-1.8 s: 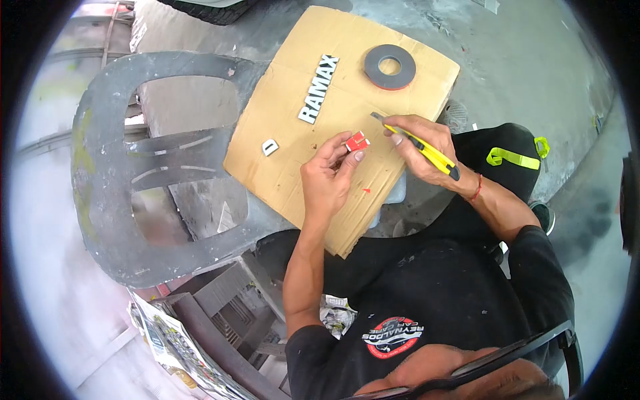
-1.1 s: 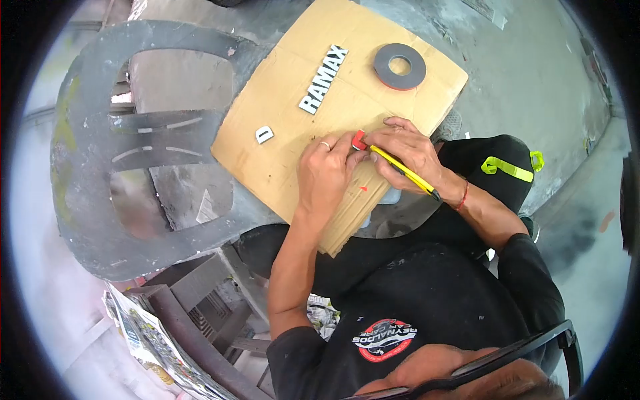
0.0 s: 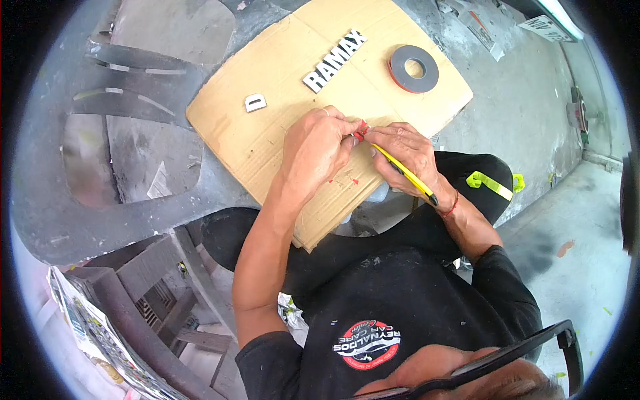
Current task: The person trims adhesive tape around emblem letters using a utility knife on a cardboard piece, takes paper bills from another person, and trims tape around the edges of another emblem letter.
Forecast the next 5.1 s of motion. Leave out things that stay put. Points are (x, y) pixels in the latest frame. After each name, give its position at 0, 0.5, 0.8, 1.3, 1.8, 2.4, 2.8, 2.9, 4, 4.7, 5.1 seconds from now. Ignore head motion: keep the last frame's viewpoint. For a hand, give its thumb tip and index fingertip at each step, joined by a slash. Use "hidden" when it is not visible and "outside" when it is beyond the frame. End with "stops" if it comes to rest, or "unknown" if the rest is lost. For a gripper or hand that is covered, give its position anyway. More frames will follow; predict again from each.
yellow utility knife: (402, 170) (403, 172) (401, 178) (417, 161) (410, 167) (405, 169) (425, 149) (423, 157) (435, 144) (428, 158) (424, 162)
left hand: (348, 141)/(358, 126) (349, 140)/(358, 126) (350, 139)/(358, 127) (351, 135)/(356, 130) (350, 135)/(357, 129) (356, 133)/(357, 129) (355, 135)/(359, 133) (355, 135)/(359, 133) (357, 152)/(356, 137) (364, 155)/(363, 124) (356, 152)/(361, 128)
right hand: (377, 153)/(368, 137) (376, 152)/(368, 137) (376, 155)/(368, 139) (385, 152)/(377, 137) (382, 152)/(372, 138) (379, 153)/(370, 140) (392, 150)/(379, 136) (391, 148)/(379, 134) (401, 133)/(390, 121) (398, 145)/(388, 131) (396, 149)/(386, 134)

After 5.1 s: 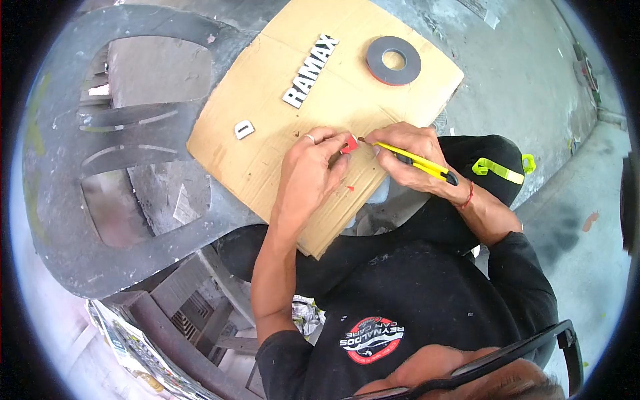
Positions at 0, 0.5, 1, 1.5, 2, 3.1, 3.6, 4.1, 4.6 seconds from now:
yellow utility knife: (414, 160) (402, 161) (401, 162) (406, 175) (402, 178) (412, 163) (405, 173) (414, 148) (422, 144)
right hand: (382, 151)/(371, 138) (372, 152)/(361, 140) (375, 153)/(362, 142) (374, 165)/(364, 154) (373, 168)/(359, 157) (378, 161)/(366, 148) (374, 166)/(363, 156) (369, 152)/(362, 141) (383, 140)/(380, 133)

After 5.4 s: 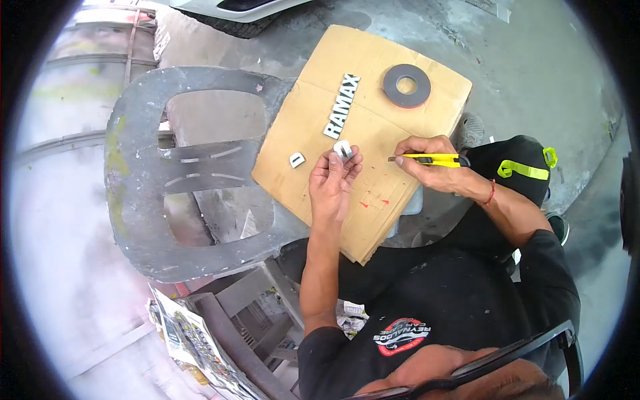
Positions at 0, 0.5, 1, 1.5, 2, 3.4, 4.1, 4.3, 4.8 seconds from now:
yellow utility knife: (432, 159) (417, 176) (420, 172) (438, 154) (434, 174) (430, 163) (437, 150) (432, 162) (437, 159)
chrome letter U with red tape backing: (343, 150) (363, 153) (371, 158) (358, 153) (348, 153) (383, 168) (391, 154) (385, 164) (299, 148)
left hand: (331, 155)/(341, 150) (353, 158)/(364, 148) (361, 161)/(368, 147) (344, 158)/(358, 154) (330, 160)/(344, 157) (370, 173)/(374, 164) (346, 165)/(346, 160) (383, 175)/(379, 158) (292, 148)/(280, 140)
right hand: (400, 162)/(399, 157) (395, 171)/(388, 154) (395, 173)/(389, 159) (411, 157)/(404, 143) (417, 198)/(409, 197) (391, 172)/(394, 160) (397, 157)/(398, 152) (392, 167)/(395, 161) (401, 152)/(404, 147)

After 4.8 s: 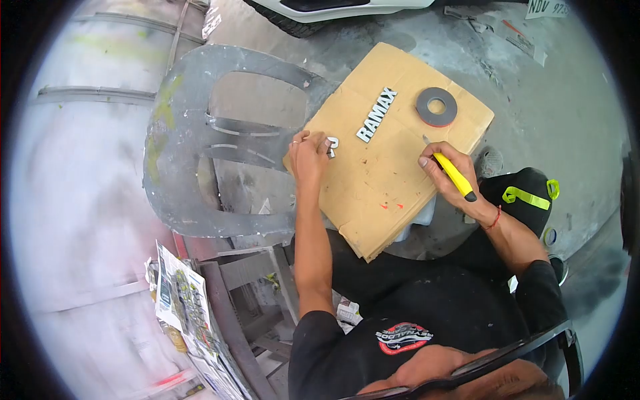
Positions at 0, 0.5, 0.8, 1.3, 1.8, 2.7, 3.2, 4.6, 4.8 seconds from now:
yellow utility knife: (452, 173) (452, 176) (451, 177) (451, 178) (445, 173) (417, 155) (394, 157) (387, 154) (383, 150)
chrome emblem strip with letters AMAX: (377, 115) (377, 115) (377, 115) (377, 115) (378, 114) (391, 134) (395, 130) (383, 136) (387, 132)
chrome letter R: (364, 135) (364, 135) (364, 135) (364, 135) (365, 135) (376, 152) (376, 149) (362, 154) (370, 150)
left hand: (326, 143)/(316, 134) (336, 163)/(319, 144) (336, 151)/(322, 138) (329, 167)/(324, 143) (370, 146)/(361, 129) (377, 163)/(370, 149) (377, 160)/(372, 149) (364, 171)/(359, 157) (373, 162)/(370, 148)
right hand: (422, 161)/(425, 158) (423, 163)/(425, 161) (422, 165)/(423, 163) (420, 165)/(423, 164) (423, 168)/(422, 156) (411, 184)/(401, 142) (404, 168)/(394, 151) (397, 169)/(389, 147) (398, 170)/(388, 146)

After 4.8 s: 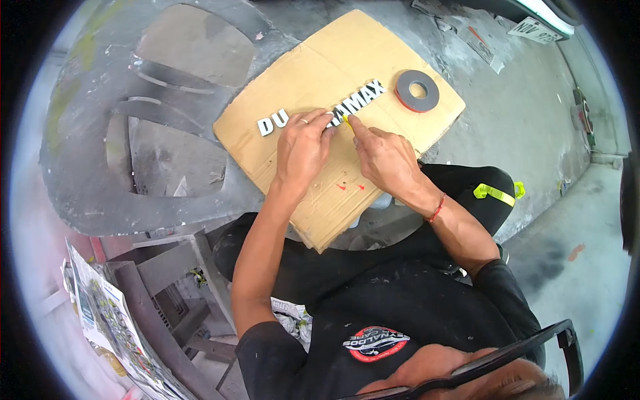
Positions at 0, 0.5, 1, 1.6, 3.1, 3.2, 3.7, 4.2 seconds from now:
yellow utility knife: (348, 122) hidden hidden (364, 130) (343, 129) (339, 126) (350, 139) (350, 147)
chrome emblem strip with letters AMAX: (357, 102) (355, 101) (353, 104) (348, 104) (344, 101) (344, 101) (348, 103) (350, 101)
left hand: (333, 134)/(332, 117) (329, 130)/(330, 116) (326, 129)/(328, 118) (326, 134)/(324, 123) (325, 135)/(319, 122) (325, 136)/(320, 122) (322, 134)/(321, 120) (321, 135)/(319, 116)
right hand: (364, 146)/(355, 118) (357, 146)/(345, 120) (366, 171)/(355, 140) (371, 148)/(371, 124) (358, 153)/(348, 120) (359, 155)/(348, 122) (352, 160)/(341, 128) (373, 184)/(362, 148)

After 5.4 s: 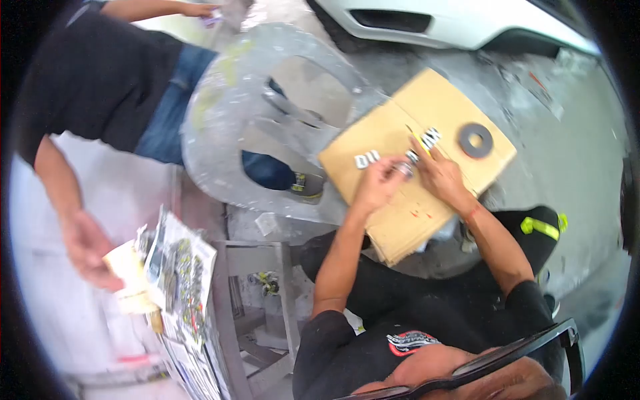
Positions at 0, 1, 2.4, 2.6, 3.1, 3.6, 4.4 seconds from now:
yellow utility knife: (423, 146) (411, 158) (424, 164) stops
chrome letter R: (404, 169) (411, 194) stops
folded yellow paper bills: (130, 275) (130, 275) (459, 250) (459, 250) (458, 259) (448, 267) (442, 276)
left hand: (403, 170)/(406, 162) (336, 267)/(313, 234) (446, 258)/(443, 251) (453, 257)/(451, 252) (453, 253)/(454, 252) (451, 252)/(447, 258) (454, 261)/(452, 257)
right hand: (422, 168)/(412, 138) (423, 171)/(418, 158) (466, 241)/(461, 240) (465, 240)/(460, 241) (461, 251)/(457, 250) (458, 255)/(459, 252) (458, 264)/(460, 253)

